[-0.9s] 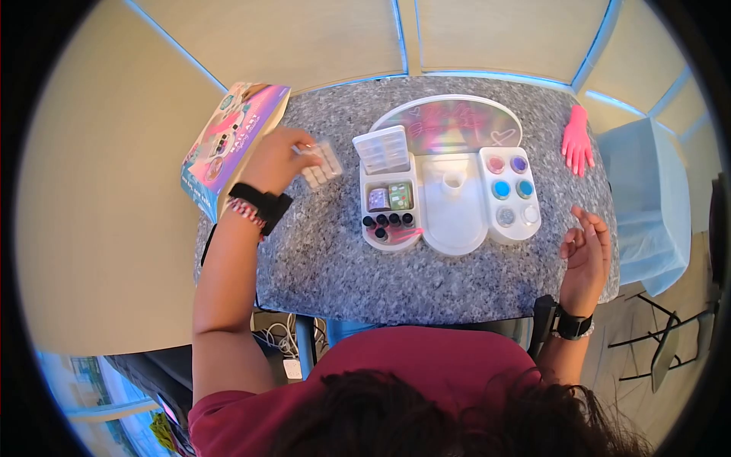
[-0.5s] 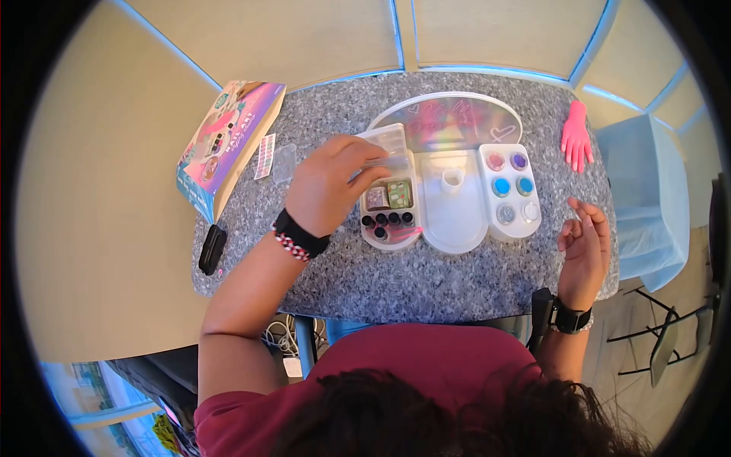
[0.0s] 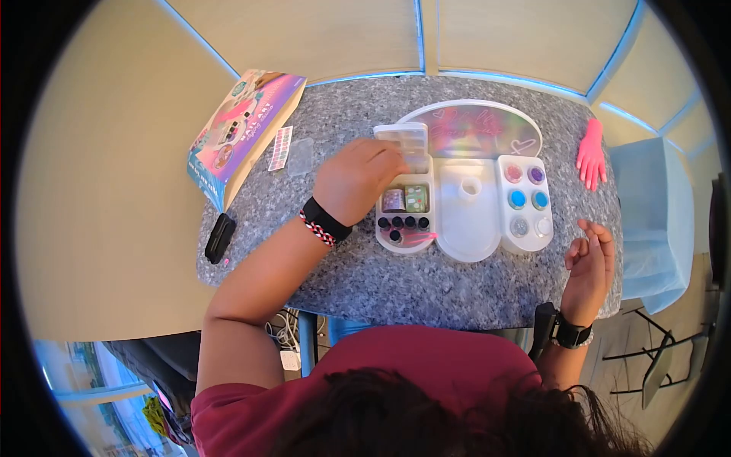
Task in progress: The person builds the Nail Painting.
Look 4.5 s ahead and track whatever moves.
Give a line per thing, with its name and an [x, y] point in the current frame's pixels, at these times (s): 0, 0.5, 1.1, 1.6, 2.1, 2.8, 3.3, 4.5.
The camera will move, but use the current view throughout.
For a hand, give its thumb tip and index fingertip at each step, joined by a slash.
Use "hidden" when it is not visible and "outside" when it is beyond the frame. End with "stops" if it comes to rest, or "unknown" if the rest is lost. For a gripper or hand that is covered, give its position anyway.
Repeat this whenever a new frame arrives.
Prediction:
small clear plastic packet: [300, 157] [298, 154] [397, 178] [391, 158] [383, 159] hidden hidden hidden
colorful nail sticker sheet: [280, 149] [280, 149] [280, 149] [278, 147] [294, 145] [364, 164] [396, 165] [415, 169]
left hand: [400, 169]/[398, 158] [304, 169]/[305, 135] [365, 188]/[358, 173] [287, 150]/[264, 141] [293, 163]/[284, 150] [356, 199]/[341, 157] [282, 177]/[270, 158] [385, 170]/[387, 168]
right hand: [596, 236]/[592, 219] [602, 222]/[596, 206] [447, 184]/[445, 155] [426, 160]/[422, 153] [412, 169]/[401, 151] [402, 168]/[407, 166] [438, 161]/[437, 155] [543, 210]/[551, 184]

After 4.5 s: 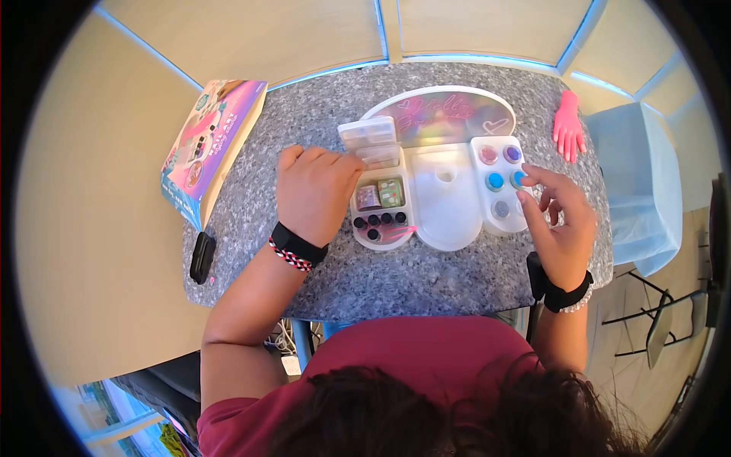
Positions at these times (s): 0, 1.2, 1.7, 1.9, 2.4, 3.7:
pink practice hand: [568, 126] [565, 138] [467, 181] [458, 181] [444, 154] [440, 148]
white nail art station: [442, 177] [442, 177] [442, 177] [443, 176] [434, 151] [431, 139]
left hand: [355, 169]/[356, 166] [352, 186]/[349, 159] [356, 191]/[352, 170] [354, 187]/[352, 168] [343, 169]/[338, 142] [272, 145]/[278, 174]
right hand: [524, 192]/[529, 165] [586, 137]/[556, 115] [476, 228]/[476, 170] [463, 227]/[462, 174] [440, 201]/[446, 155] [564, 132]/[565, 162]

